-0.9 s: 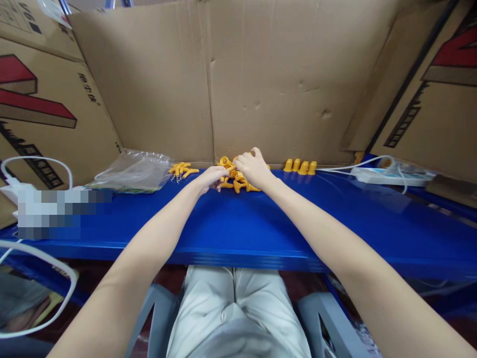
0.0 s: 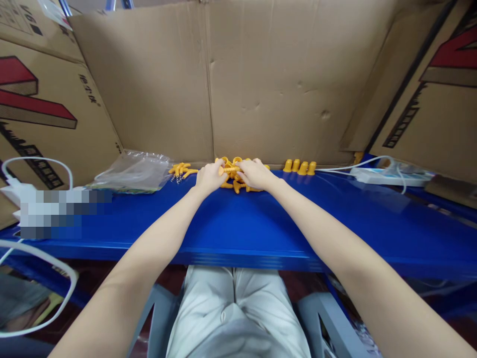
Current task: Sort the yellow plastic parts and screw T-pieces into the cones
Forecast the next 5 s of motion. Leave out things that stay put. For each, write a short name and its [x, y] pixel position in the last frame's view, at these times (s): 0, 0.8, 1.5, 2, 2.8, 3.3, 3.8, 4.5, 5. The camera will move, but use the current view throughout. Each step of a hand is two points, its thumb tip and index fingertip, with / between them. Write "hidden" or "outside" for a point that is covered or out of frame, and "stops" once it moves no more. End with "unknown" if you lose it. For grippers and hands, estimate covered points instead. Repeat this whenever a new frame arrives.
yellow T-handle corkscrew: [221, 167] [222, 167] [210, 160] [197, 154] [194, 151] [193, 152] [184, 162] [186, 165] [187, 165]
yellow plastic cone: [236, 170] [241, 168] [324, 168] [314, 171] [298, 172] [280, 165] stops
left hand: [223, 174]/[225, 169] [225, 174]/[224, 166] [213, 172]/[218, 165] [207, 165]/[207, 156] [200, 162]/[201, 155] [196, 165]/[198, 154] [193, 170]/[191, 164] [194, 178]/[193, 169] unknown
right hand: [238, 172]/[236, 168] [244, 168]/[241, 165] [319, 167]/[322, 168] [307, 178]/[312, 179] [292, 179]/[290, 178] [279, 176]/[280, 174] [278, 175]/[277, 174] [266, 181]/[265, 183] [259, 191]/[257, 188]

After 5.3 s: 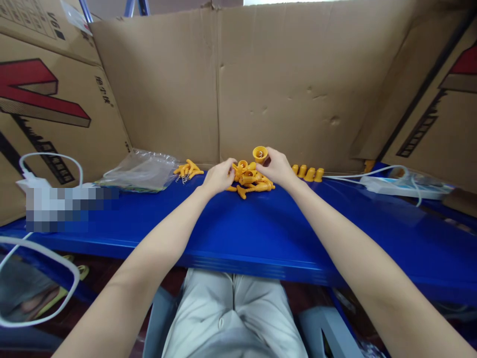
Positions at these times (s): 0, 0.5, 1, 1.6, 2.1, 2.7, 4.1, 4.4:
yellow T-handle corkscrew: [264, 182] [231, 157] [233, 165] [232, 168] [232, 168] [225, 169] [205, 173] [206, 174]
yellow plastic cone: [261, 155] [257, 155] [253, 175] [253, 173] [253, 174] [255, 172] hidden [286, 173]
left hand: [233, 170]/[237, 162] [234, 165]/[238, 158] [232, 172]/[239, 162] [233, 175]/[238, 164] [234, 175]/[238, 165] [224, 172]/[229, 167] [207, 176]/[206, 167] [206, 177]/[205, 169]
right hand: [256, 165]/[256, 161] [247, 156]/[247, 152] [249, 178]/[251, 177] [251, 177]/[251, 174] [252, 179]/[250, 176] [255, 176]/[253, 170] unknown

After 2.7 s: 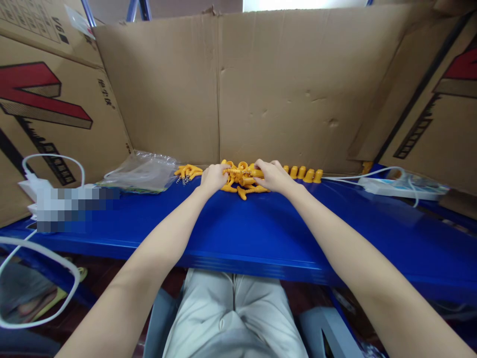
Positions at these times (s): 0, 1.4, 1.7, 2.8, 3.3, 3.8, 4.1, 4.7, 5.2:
yellow T-handle corkscrew: [226, 170] [206, 173] stops
yellow plastic cone: [256, 173] hidden [286, 174] [286, 174] [286, 174] [286, 174] hidden hidden hidden
yellow T-handle corkscrew: [242, 193] [242, 193] [242, 193] [242, 193] [242, 193] [244, 192] [242, 192] [242, 168] [240, 179]
yellow plastic cone: [263, 188] [263, 188] [263, 188] [263, 188] [263, 188] [263, 188] [262, 193] [256, 178] [255, 178]
left hand: [225, 173]/[230, 168] [207, 177]/[206, 168] [207, 178]/[206, 170] [144, 171]/[123, 166] [163, 162]/[151, 146] [251, 186]/[248, 190] [242, 195]/[243, 194] [241, 174]/[248, 167] [241, 181]/[242, 174]

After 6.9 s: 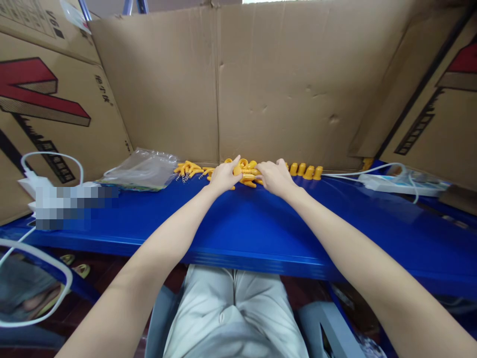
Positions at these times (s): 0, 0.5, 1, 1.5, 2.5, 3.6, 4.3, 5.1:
yellow T-handle corkscrew: [238, 170] [233, 174] [238, 170] [238, 169] [235, 170] [237, 167] [237, 180] [225, 162]
yellow plastic cone: [254, 176] [253, 175] [256, 175] [255, 174] [253, 176] [254, 173] [258, 173] [289, 175]
left hand: [239, 175]/[239, 155] [239, 179]/[238, 175] [239, 171]/[247, 152] [238, 171]/[245, 151] [243, 175]/[236, 160] [239, 171]/[239, 153] [240, 184]/[240, 181] [226, 173]/[231, 166]
right hand: [259, 173]/[257, 173] [257, 176]/[254, 177] [252, 178]/[250, 174] [254, 178]/[252, 174] [260, 172]/[257, 171] [257, 173]/[255, 171] [262, 174]/[258, 170] [286, 181]/[289, 179]

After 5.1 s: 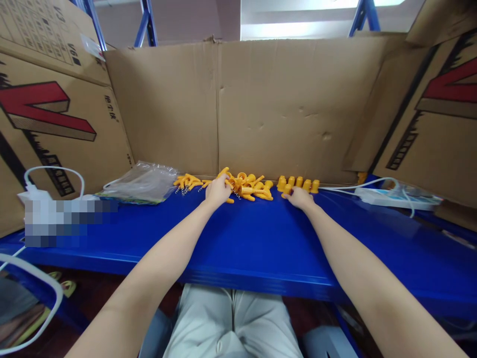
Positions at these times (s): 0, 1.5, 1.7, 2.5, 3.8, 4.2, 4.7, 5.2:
yellow T-handle corkscrew: [224, 175] [224, 169] [221, 168] [190, 182] hidden hidden hidden hidden
yellow plastic cone: [265, 195] [265, 195] [265, 195] [263, 193] [262, 175] [257, 182] [254, 192] [254, 191]
left hand: [226, 186]/[230, 179] [221, 187]/[229, 173] [218, 186]/[226, 169] [197, 191]/[199, 180] [240, 189]/[245, 185] [237, 186]/[239, 181] [233, 190]/[235, 184] [234, 191]/[237, 183]

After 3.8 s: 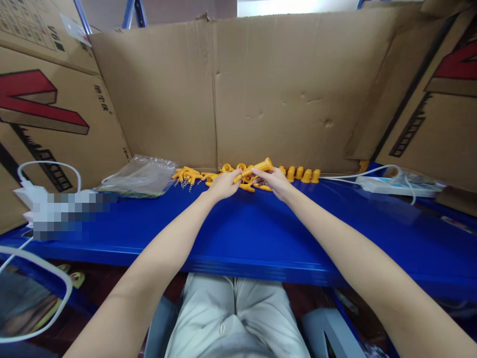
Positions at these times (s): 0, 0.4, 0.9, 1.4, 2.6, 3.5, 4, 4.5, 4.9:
yellow T-handle corkscrew: [238, 177] [234, 175] [232, 179] [234, 179] [233, 179] [208, 162] [208, 163] [193, 161] [189, 166]
yellow plastic cone: [262, 166] [257, 173] [254, 183] [254, 182] [259, 179] [304, 175] [302, 179] [299, 174] [299, 174]
left hand: [240, 180]/[244, 177] [237, 177]/[238, 173] [232, 182]/[234, 176] [234, 183]/[236, 175] [236, 183]/[236, 177] [219, 169]/[212, 162] [209, 162]/[209, 161] [206, 167]/[203, 159] [198, 181]/[196, 167]
right hand: [249, 168]/[252, 171] [256, 160]/[259, 174] [253, 187]/[252, 182] [251, 185]/[251, 183] [257, 182]/[254, 177] [299, 175]/[303, 176] [301, 183]/[301, 180] [294, 185]/[295, 183] [289, 181]/[289, 174]

